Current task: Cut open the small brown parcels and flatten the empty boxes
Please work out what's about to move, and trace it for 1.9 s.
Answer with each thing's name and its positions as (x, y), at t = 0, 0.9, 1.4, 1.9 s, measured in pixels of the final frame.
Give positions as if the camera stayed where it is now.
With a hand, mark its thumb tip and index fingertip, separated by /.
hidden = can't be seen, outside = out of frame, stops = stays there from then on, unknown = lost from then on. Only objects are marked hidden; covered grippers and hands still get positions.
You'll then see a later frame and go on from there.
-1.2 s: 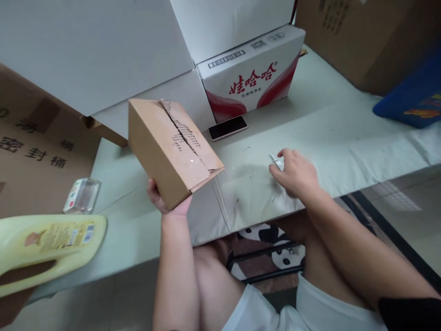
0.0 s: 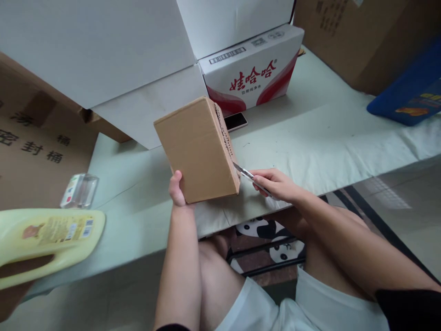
small brown cardboard box: (196, 152) (218, 155) (204, 162) (213, 162)
white utility knife: (251, 178) (249, 160) (249, 160) hidden
left hand: (177, 170)/(185, 160) (187, 166)/(195, 161) (163, 176)/(176, 169) (199, 176)/(188, 162)
right hand: (251, 179)/(246, 185) (250, 184)/(241, 161) (247, 184)/(238, 170) (248, 177)/(247, 163)

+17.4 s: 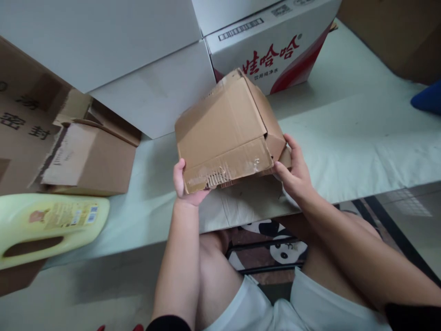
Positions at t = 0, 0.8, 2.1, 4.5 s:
small brown cardboard box: (229, 136) (233, 141) (248, 136) hidden
left hand: (184, 157)/(201, 153) (194, 159)/(207, 157) (210, 161)/(223, 157) unknown
right hand: (271, 163)/(281, 136) (270, 162)/(276, 141) (244, 197)/(239, 195) (290, 144)/(289, 152)

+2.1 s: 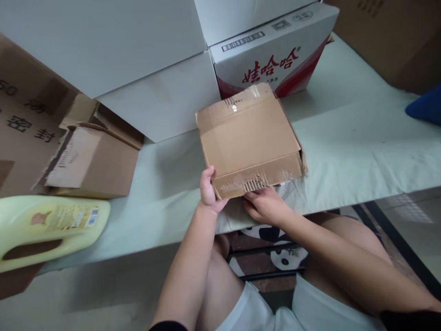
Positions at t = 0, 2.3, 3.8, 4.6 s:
small brown cardboard box: (249, 141) hidden (159, 119) (217, 126)
right hand: (245, 201)/(240, 199) (291, 149)/(290, 157) (285, 153)/(281, 155) (287, 153)/(280, 156)

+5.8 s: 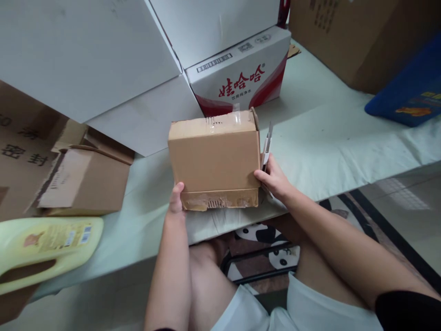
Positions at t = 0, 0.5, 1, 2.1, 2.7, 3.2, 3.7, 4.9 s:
small brown cardboard box: (216, 161) (228, 169) (230, 169) (230, 202) (222, 187) (213, 192) (399, 92) hidden
white utility knife: (267, 152) (269, 146) (271, 147) (258, 158) (271, 151) (253, 166) (238, 179) (238, 179)
left hand: (180, 181)/(184, 174) (187, 178)/(189, 174) (195, 179)/(192, 175) (180, 180)/(179, 186) (181, 181)/(174, 175) (170, 187)/(166, 181) (171, 182)/(175, 181) (112, 210)/(116, 215)
right hand: (251, 171)/(253, 157) (261, 163)/(259, 159) (257, 162)/(259, 156) (249, 178)/(250, 170) (258, 165)/(261, 159) (249, 186)/(253, 179) (382, 150)/(399, 163) (116, 199)/(108, 200)

